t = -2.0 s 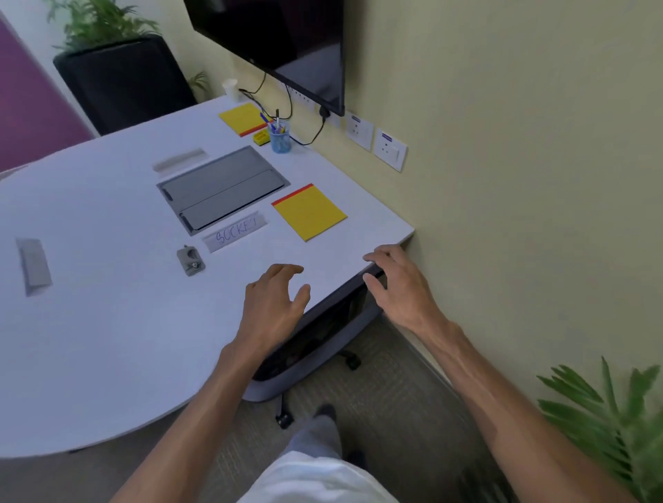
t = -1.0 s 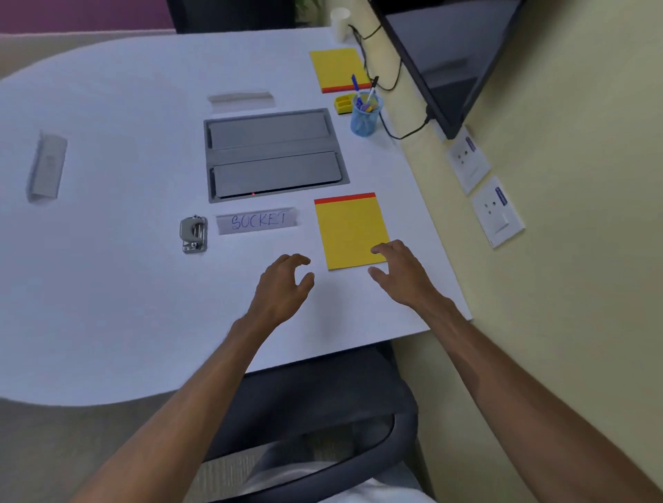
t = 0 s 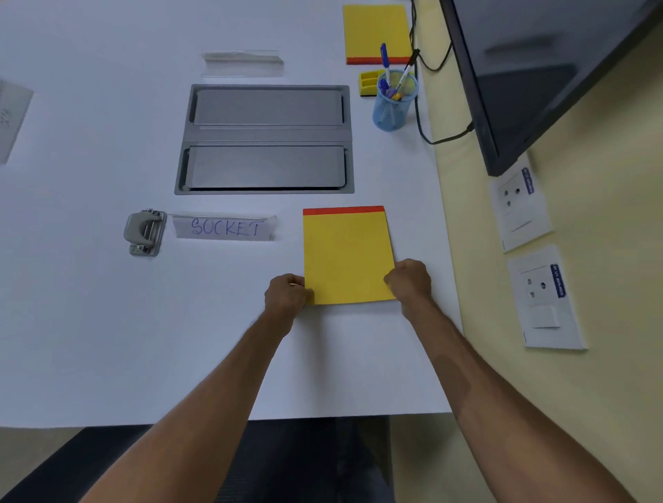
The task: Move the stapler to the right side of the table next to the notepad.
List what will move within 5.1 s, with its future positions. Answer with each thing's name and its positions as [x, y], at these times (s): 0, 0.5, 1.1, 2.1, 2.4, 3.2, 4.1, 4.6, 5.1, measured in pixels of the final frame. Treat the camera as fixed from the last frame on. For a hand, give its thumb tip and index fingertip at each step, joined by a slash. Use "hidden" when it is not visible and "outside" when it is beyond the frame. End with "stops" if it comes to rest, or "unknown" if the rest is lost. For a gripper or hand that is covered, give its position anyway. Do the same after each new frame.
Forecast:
yellow notepad with red binding: [349, 255] [395, 206] [400, 208] stops
gray metal stapler / hole punch: [145, 231] [145, 231] [145, 231] [145, 231] [145, 232] [134, 248] [324, 238] [376, 189] [387, 146]
left hand: [307, 298]/[310, 288] [355, 244]/[357, 234] [370, 244]/[361, 240] [145, 268]/[129, 258] [131, 246]/[118, 244] [116, 252]/[112, 257] [313, 223]/[300, 220] [339, 206]/[324, 184] [340, 207]/[322, 183]
right hand: [393, 280]/[392, 277] [434, 239]/[437, 224] [425, 244]/[433, 240] [200, 294]/[196, 260] [190, 293]/[193, 259] [187, 295]/[189, 256] [299, 259]/[334, 213] [358, 202]/[394, 171] [373, 159]/[407, 133]

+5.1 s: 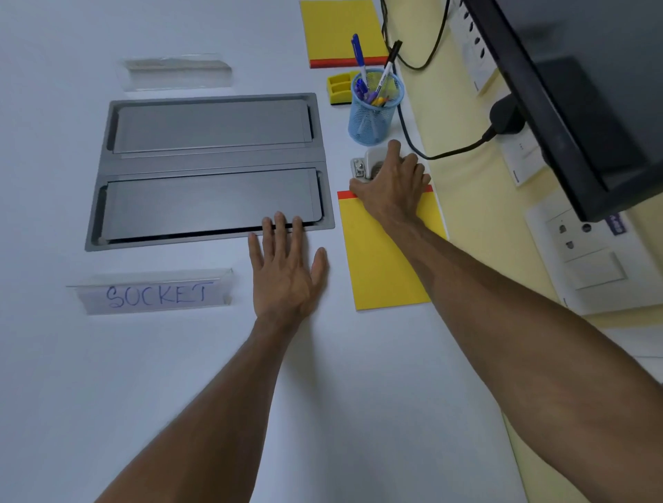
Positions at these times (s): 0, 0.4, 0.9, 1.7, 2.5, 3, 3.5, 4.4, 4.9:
left hand: [318, 251]/[292, 219] [318, 250]/[292, 218] [318, 254]/[291, 219] outside/[15, 451] unknown
right hand: [356, 182]/[395, 147] [353, 178]/[393, 142] [367, 246]/[378, 220] [241, 502]/[239, 457] unknown

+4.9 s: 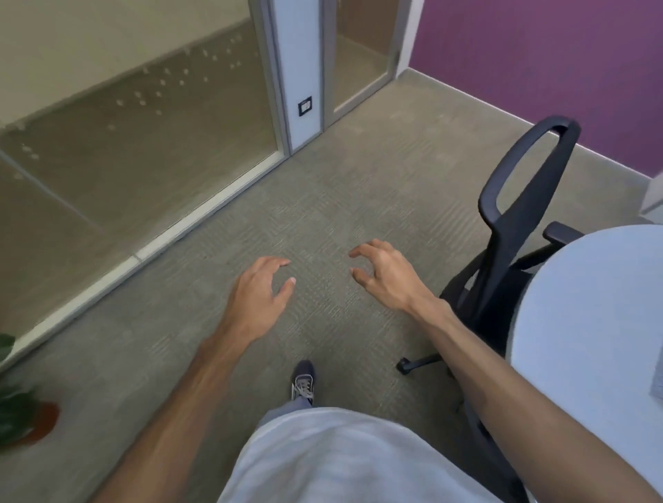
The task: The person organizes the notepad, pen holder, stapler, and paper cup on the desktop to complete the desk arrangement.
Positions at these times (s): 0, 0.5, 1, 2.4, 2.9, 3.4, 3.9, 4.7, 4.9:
left hand: [289, 275]/[286, 259] [305, 156]/[307, 149] [379, 73]/[381, 67] [614, 36]/[627, 32] outside outside outside outside outside
right hand: [352, 268]/[351, 252] [348, 167]/[353, 155] [407, 83]/[413, 77] [622, 53]/[633, 57] outside outside outside outside outside

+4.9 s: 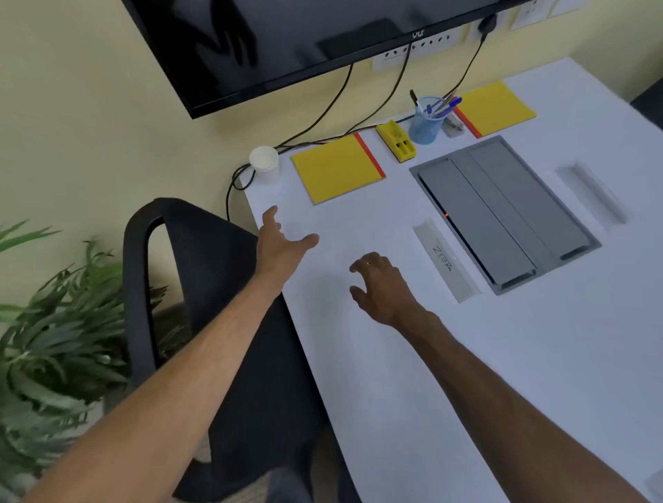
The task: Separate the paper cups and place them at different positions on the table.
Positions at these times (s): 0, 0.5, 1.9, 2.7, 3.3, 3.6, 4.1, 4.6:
white paper cup: [265, 164] [265, 164] [266, 168] [332, 233] [403, 299] [460, 322] [498, 321] [498, 321]
white paper cup: hidden hidden hidden hidden [434, 278] [553, 337] [573, 411] [564, 418]
white paper cup: hidden hidden hidden [343, 215] [456, 265] [583, 329] [598, 409] [582, 415]
left hand: [319, 235]/[278, 207] [296, 203]/[258, 194] [285, 172]/[258, 171] [354, 242]/[338, 219] [423, 321]/[406, 285] [472, 349]/[454, 312] [505, 346]/[493, 312] [507, 347]/[491, 312]
right hand: [353, 288]/[354, 268] [297, 242]/[305, 215] [290, 236]/[304, 212] [338, 233]/[352, 220] [453, 277]/[462, 270] [579, 332]/[576, 329] [576, 411]/[604, 408] [557, 416]/[593, 415]

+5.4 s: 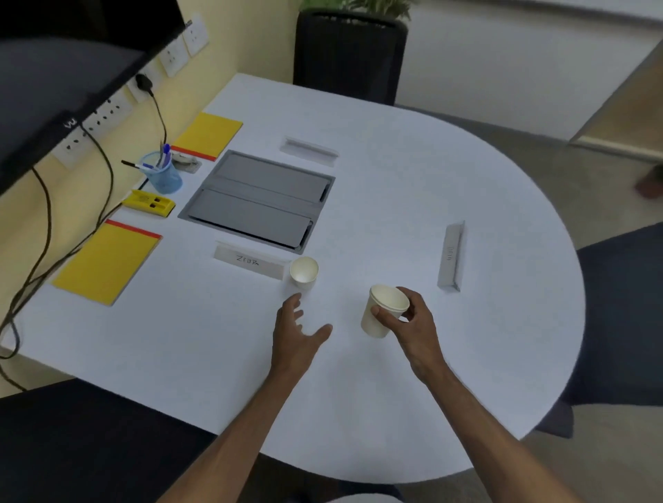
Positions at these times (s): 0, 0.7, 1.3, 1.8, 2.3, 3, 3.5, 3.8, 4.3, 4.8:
white paper cup: [382, 312] outside outside outside outside outside outside outside outside outside
white paper cup: [388, 299] [491, 491] outside outside outside outside outside outside outside outside
left hand: [329, 328]/[301, 296] outside/[386, 431] outside outside outside outside outside outside outside outside
right hand: [375, 310]/[393, 289] outside/[502, 477] outside outside outside outside outside outside outside outside/[656, 33]

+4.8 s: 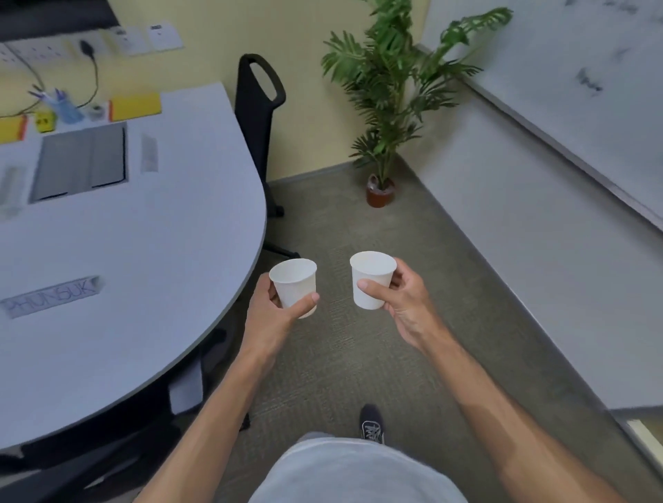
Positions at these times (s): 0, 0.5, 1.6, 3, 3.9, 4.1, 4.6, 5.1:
white paper cup: [295, 285] [257, 238] [55, 241] [65, 204] [141, 139] [148, 147] [153, 167] [154, 168]
white paper cup: [371, 279] [316, 217] [110, 223] [115, 245] stops
left hand: [319, 296]/[289, 269] [276, 237]/[244, 229] [75, 228]/[46, 250] [89, 196]/[54, 211] [157, 149]/[120, 153] [155, 153]/[123, 160] [156, 166]/[130, 173] [159, 168]/[132, 176]
right hand: [360, 287]/[368, 262] [305, 222]/[304, 206] [109, 233]/[106, 220] [115, 198]/[105, 195] [145, 149]/[139, 136] [151, 157]/[147, 144] [160, 176]/[150, 162] [173, 171]/[158, 157]

